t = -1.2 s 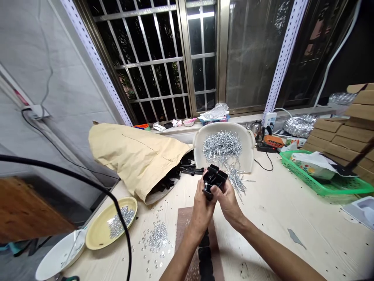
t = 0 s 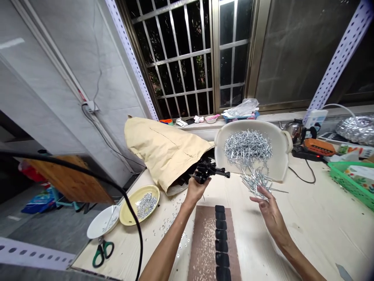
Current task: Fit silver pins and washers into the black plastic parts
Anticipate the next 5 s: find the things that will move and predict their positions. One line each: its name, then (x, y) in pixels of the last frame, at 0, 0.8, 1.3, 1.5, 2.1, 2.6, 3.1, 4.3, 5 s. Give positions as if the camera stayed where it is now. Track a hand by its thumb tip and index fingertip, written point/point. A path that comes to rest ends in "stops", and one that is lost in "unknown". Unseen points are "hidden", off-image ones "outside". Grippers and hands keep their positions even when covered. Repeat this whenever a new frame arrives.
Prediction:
bunch of black plastic parts with pins: (203, 171) (216, 187) stops
black plastic part with silver pin: hidden (247, 213) (253, 234) (257, 249) (255, 246) (253, 243) (251, 240) (257, 229) (255, 220)
left hand: (211, 181)/(208, 176) (235, 206)/(247, 192) (231, 259)/(246, 244) (189, 243)/(192, 238) (191, 232)/(194, 232) (200, 227)/(202, 225) (203, 225)/(204, 223) (207, 222)/(205, 213) (208, 221)/(206, 213)
right hand: (260, 202)/(260, 188) (252, 205)/(246, 199) unknown

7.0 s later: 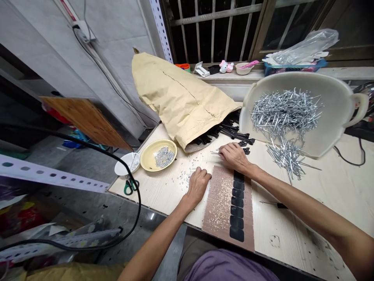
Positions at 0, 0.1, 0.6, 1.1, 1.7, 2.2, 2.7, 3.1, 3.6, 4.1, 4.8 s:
black plastic part with silver pin: (236, 152) (237, 154) (252, 178) (266, 187) (265, 190) (266, 191) (266, 191) (266, 192) (265, 192) (265, 194) (268, 195)
left hand: (210, 178)/(212, 179) (210, 176)/(211, 178) (216, 170)/(215, 170) (223, 173)/(223, 172) (225, 175)/(226, 176) (227, 177)/(226, 176) (228, 176)/(227, 178) (227, 177)/(226, 176) (229, 178)/(228, 179) stops
right hand: (221, 152)/(220, 154) (225, 152)/(222, 151) (227, 174)/(220, 170) (236, 177)/(234, 176) (236, 179)/(235, 180) (237, 180)/(236, 181) (237, 180)/(236, 182) (237, 180)/(237, 183) (237, 181)/(236, 182) (238, 182)/(236, 182) (239, 184)/(236, 183)

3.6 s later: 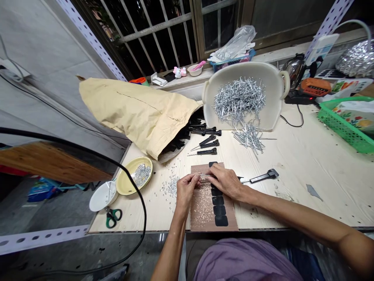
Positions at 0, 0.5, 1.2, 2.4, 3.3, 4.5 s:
black plastic part with silver pin: (232, 177) (233, 179) (234, 180) (251, 192) (248, 181) (266, 174)
left hand: (200, 176)/(201, 176) (200, 176)/(202, 177) (201, 176)/(203, 176) (200, 177)/(196, 170) (200, 177)/(197, 171) (169, 174)/(171, 171)
right hand: (208, 176)/(209, 177) (209, 176)/(208, 177) (210, 178)/(208, 178) (229, 192)/(227, 195) (229, 183)/(229, 186) (193, 155)/(196, 156)

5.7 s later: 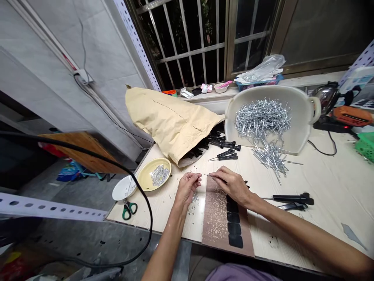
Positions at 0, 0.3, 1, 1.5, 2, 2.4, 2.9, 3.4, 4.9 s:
black plastic part with silver pin: (236, 181) (240, 184) (244, 184) (249, 185) (251, 185) (252, 185) (251, 186) (252, 185) (253, 191)
left hand: (200, 175)/(198, 176) (207, 175)/(205, 176) (209, 177)/(208, 177) (213, 180)/(212, 179) (216, 180)/(215, 179) (216, 180)/(216, 179) (217, 179)/(216, 182) (219, 181)/(217, 182) (220, 182)/(220, 187)
right hand: (216, 179)/(209, 175) (218, 181)/(210, 176) (221, 181)/(215, 178) (224, 182)/(220, 180) (225, 182)/(225, 182) (226, 182)/(226, 185) (226, 183)/(228, 186) (227, 184)/(228, 186) (228, 185)/(229, 187)

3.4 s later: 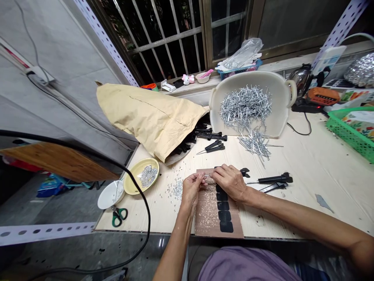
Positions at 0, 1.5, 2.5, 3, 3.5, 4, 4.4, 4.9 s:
black plastic part with silver pin: (237, 174) (238, 179) (238, 175) (238, 175) (240, 178) (246, 179) (251, 178) (252, 175)
left hand: (205, 174)/(205, 175) (207, 175)/(208, 180) (209, 175)/(208, 181) (209, 175)/(208, 181) (211, 175)/(210, 181) (215, 175)/(215, 181) (212, 172)/(218, 175) unknown
right hand: (214, 176)/(215, 178) (215, 177)/(217, 179) (216, 176)/(219, 180) (217, 177)/(215, 177) (218, 179)/(217, 179) (222, 177)/(222, 178) (228, 176)/(227, 177) (231, 182)/(231, 184)

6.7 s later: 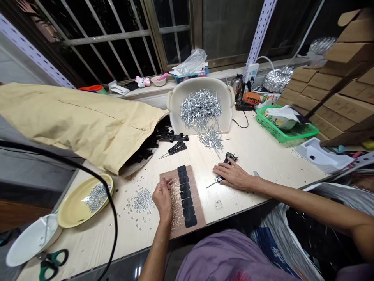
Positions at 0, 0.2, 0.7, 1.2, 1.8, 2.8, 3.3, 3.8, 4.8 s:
black plastic part with silver pin: (228, 162) (237, 165) hidden hidden hidden hidden hidden hidden hidden
black plastic part with silver pin: (226, 166) (234, 169) hidden hidden hidden hidden hidden hidden hidden
black plastic part with silver pin: (178, 150) (178, 150) (178, 150) (178, 150) (184, 154) (184, 172) (190, 169) (191, 170) (196, 172)
left hand: (164, 180)/(171, 180) (165, 180)/(172, 180) (166, 180)/(172, 180) (163, 185)/(171, 183) (134, 194)/(138, 190) (150, 179)/(152, 179) (156, 178)/(157, 178) (158, 178)/(160, 178) (165, 177)/(167, 179)
right hand: (220, 183)/(214, 173) (219, 180)/(218, 176) (281, 176)/(271, 169) (188, 168)/(188, 166) (172, 159)/(173, 159) (163, 179)/(156, 177) (166, 176)/(167, 177) (169, 176)/(171, 178) (174, 176)/(176, 177)

